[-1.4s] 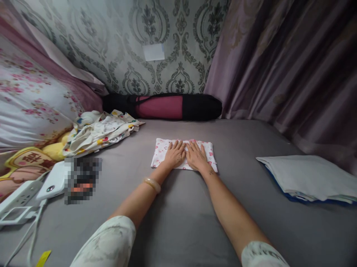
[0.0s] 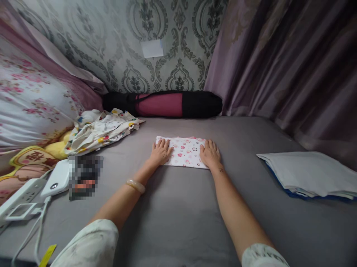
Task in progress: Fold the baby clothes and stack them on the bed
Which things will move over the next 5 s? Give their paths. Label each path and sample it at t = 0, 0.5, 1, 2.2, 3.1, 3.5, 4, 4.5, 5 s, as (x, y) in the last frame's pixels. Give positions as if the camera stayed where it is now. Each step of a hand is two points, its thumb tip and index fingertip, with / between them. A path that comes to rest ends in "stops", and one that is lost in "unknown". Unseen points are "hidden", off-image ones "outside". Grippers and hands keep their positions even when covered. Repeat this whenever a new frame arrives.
white baby garment with pink print and pink collar: (186, 152) (186, 152) (186, 153) (194, 127) (189, 152) (185, 152) stops
left hand: (172, 147)/(169, 141) (169, 140)/(171, 140) (168, 141)/(171, 140) (164, 121)/(166, 119) (166, 149)/(172, 148) (186, 150)/(185, 142) (185, 145)/(184, 140) (182, 145)/(182, 139) (186, 148)/(183, 141)
right hand: (202, 146)/(207, 141) (208, 143)/(207, 140) (207, 142)/(207, 139) (222, 128)/(221, 122) (210, 148)/(205, 147) (187, 151)/(186, 142) (189, 146)/(188, 139) (186, 148)/(185, 140) (188, 148)/(187, 141)

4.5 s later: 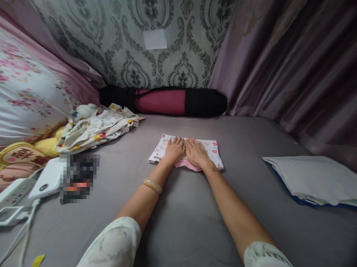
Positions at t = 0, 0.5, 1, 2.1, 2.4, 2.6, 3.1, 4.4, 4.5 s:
left hand: (185, 145)/(184, 139) (188, 149)/(185, 141) (184, 147)/(180, 140) (175, 143)/(171, 138) (173, 142)/(168, 137) (170, 142)/(167, 137) (174, 144)/(168, 137) (171, 137)/(170, 135) (167, 135)/(170, 136)
right hand: (188, 148)/(187, 140) (191, 149)/(190, 141) (195, 149)/(194, 141) (202, 147)/(202, 140) (205, 146)/(205, 140) (207, 146)/(211, 141) (206, 149)/(210, 143) (183, 150)/(186, 142) (179, 151)/(182, 143)

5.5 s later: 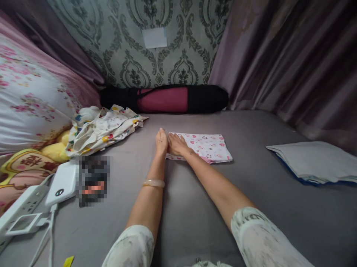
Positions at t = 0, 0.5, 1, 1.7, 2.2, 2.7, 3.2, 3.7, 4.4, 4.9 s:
white baby garment with pink print and pink collar: (198, 148) (198, 148) (198, 148) (198, 148) (199, 148) (199, 148) (251, 146) (346, 150) outside (350, 158)
left hand: (161, 129)/(166, 129) (184, 141)/(181, 136) (187, 142)/(181, 137) (179, 140)/(172, 135) (172, 142)/(166, 143) (176, 145)/(172, 144) (220, 130)/(217, 130) (294, 139)/(290, 140) (305, 154)/(290, 147) (304, 158)/(288, 149)
right hand: (169, 141)/(169, 134) (189, 142)/(188, 135) (200, 142)/(200, 136) (214, 144)/(214, 138) (222, 145)/(220, 144) (219, 147)/(219, 146) (271, 145)/(276, 145) outside outside outside

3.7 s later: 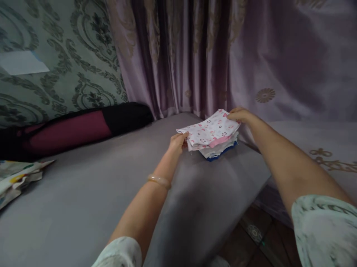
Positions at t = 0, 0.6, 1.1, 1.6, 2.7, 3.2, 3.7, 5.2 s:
white baby garment with pink print and pink collar: (209, 131) (220, 129) (218, 132) (202, 144) stops
cream long-sleeved buttoned baby shirt: (14, 177) (14, 177) (14, 177) (14, 177) (14, 177) (14, 177) (14, 177) outside
left hand: (190, 132)/(188, 133) (202, 139)/(197, 136) (203, 142)/(196, 139) unknown
right hand: (228, 116)/(229, 120) (235, 118)/(232, 116) (235, 124)/(234, 123) (222, 127)/(223, 128) (194, 141)/(192, 136) unknown

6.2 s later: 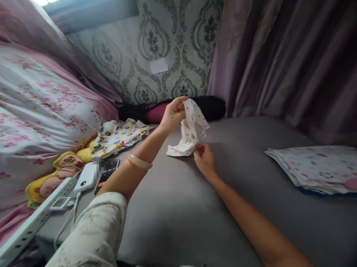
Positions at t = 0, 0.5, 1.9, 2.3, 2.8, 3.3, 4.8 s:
cream long-sleeved buttoned baby shirt: (191, 130) (203, 130) (213, 153) (215, 156) (208, 154) (191, 145) (189, 139)
left hand: (188, 112)/(190, 99) (202, 110)/(204, 97) (190, 139)/(187, 141) (193, 150)/(192, 147) (185, 137)/(187, 141) (165, 122)/(162, 122) (163, 111)/(163, 114)
right hand: (197, 151)/(197, 148) (184, 150)/(195, 152) (230, 137)/(232, 140) (233, 138)/(235, 141) (230, 137)/(231, 141) (232, 127)/(230, 125) (224, 108)/(225, 111)

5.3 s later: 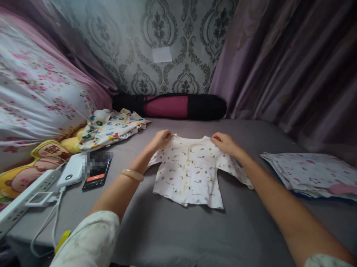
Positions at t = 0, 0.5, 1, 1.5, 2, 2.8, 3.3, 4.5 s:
cream long-sleeved buttoned baby shirt: (189, 171) (188, 163) (190, 156) stops
left hand: (174, 135)/(171, 139) (174, 134)/(174, 136) (176, 132)/(175, 134) (185, 140)/(179, 135) (186, 141)/(183, 135) (222, 173)/(215, 168) (217, 179)/(215, 178) (221, 179)/(217, 178)
right hand: (211, 139)/(211, 141) (206, 139)/(206, 140) (206, 136)/(206, 137) (193, 142)/(198, 136) (229, 147)/(230, 152) (240, 151)/(239, 151) (242, 154)/(241, 146) (248, 156)/(243, 154)

